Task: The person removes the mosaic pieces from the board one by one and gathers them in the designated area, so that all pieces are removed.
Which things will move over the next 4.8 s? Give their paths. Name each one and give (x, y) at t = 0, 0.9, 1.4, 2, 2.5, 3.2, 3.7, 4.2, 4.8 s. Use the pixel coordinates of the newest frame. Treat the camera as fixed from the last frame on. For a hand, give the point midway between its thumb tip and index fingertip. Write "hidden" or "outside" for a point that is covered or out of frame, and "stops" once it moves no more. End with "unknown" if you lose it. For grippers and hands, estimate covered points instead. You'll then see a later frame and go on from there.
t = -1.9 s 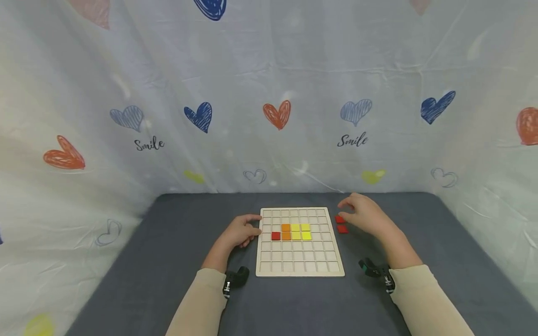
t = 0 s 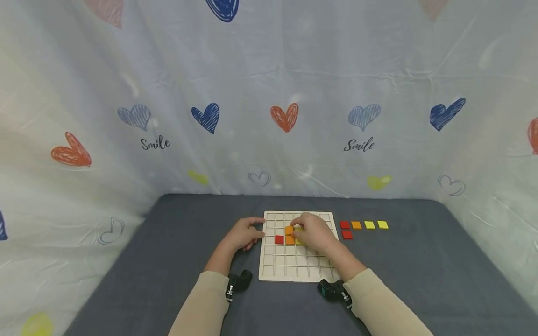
orange square tile: (289, 231) (319, 206) (342, 201) (361, 225) (358, 235) stops
right hand: (289, 230) (321, 207) (344, 203) (362, 226) (361, 235) (360, 221) (335, 213) (312, 220) (300, 233)

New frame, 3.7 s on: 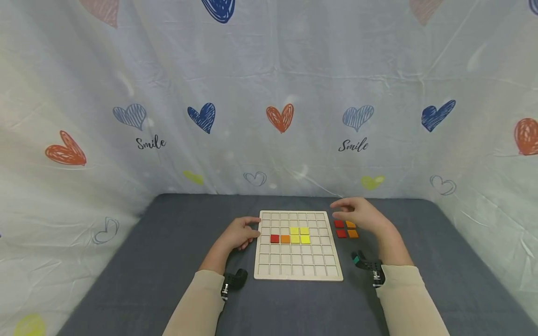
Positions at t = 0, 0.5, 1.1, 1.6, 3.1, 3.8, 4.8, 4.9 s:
pale yellow square tile: (294, 231) (294, 231) (294, 231) (294, 230) (318, 207) (344, 206) (368, 230) (368, 231)
right hand: (330, 212) (307, 219) (296, 232) (294, 231) (321, 208) (346, 207) (370, 231) (370, 232)

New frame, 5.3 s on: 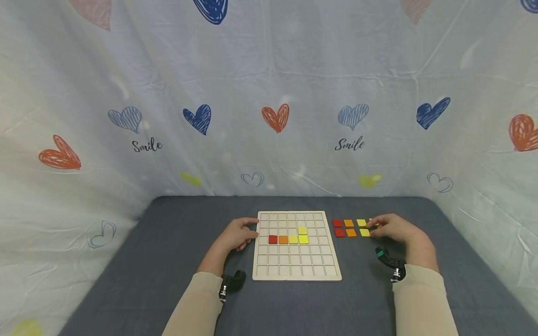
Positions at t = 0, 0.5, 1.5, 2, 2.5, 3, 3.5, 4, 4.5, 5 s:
yellow square tile: (303, 231) (303, 231) (303, 231) (303, 231) (303, 231) (302, 231) (304, 223) (324, 212) (347, 206) (371, 213)
right hand: (368, 232) (363, 213) (328, 205) (307, 221) (304, 229) (302, 230) (306, 223) (326, 212) (350, 207) (372, 214)

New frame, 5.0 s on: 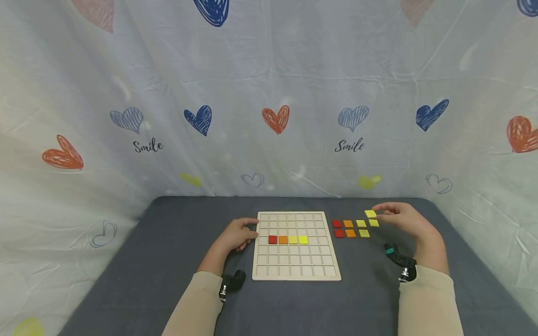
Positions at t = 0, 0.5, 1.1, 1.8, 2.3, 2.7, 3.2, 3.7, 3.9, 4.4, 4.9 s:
yellow square tile: (371, 214) (379, 229) (378, 233) stops
right hand: (372, 214) (382, 229) (381, 232) (358, 208) (334, 206) (311, 213) (282, 227) (274, 241) (273, 242) (272, 241) (268, 240)

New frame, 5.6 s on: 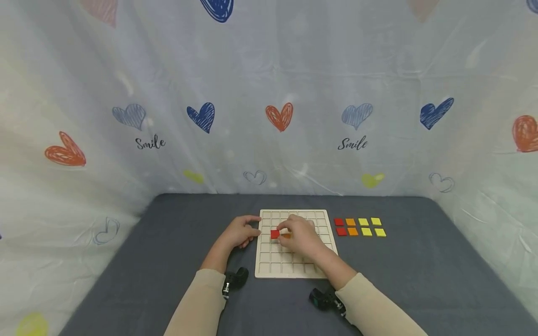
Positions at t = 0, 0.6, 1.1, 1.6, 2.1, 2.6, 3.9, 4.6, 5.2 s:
red square tile: (275, 234) (300, 227) (321, 227) (338, 229) (344, 241) (344, 243) hidden (344, 243) (344, 243)
right hand: (276, 235) (301, 228) (323, 228) (339, 231) (346, 242) (347, 243) (304, 227) (284, 238) (285, 239)

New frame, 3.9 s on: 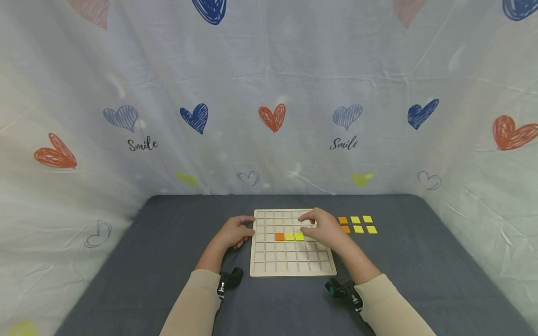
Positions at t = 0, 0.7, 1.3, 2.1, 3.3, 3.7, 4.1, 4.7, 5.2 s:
orange square tile: (280, 237) (280, 237) (279, 237) (281, 233) (329, 218) (344, 224) (349, 238) stops
right hand: (297, 226) (278, 237) (280, 238) (280, 233) (330, 219) (346, 227) (351, 239) (349, 234) (336, 218)

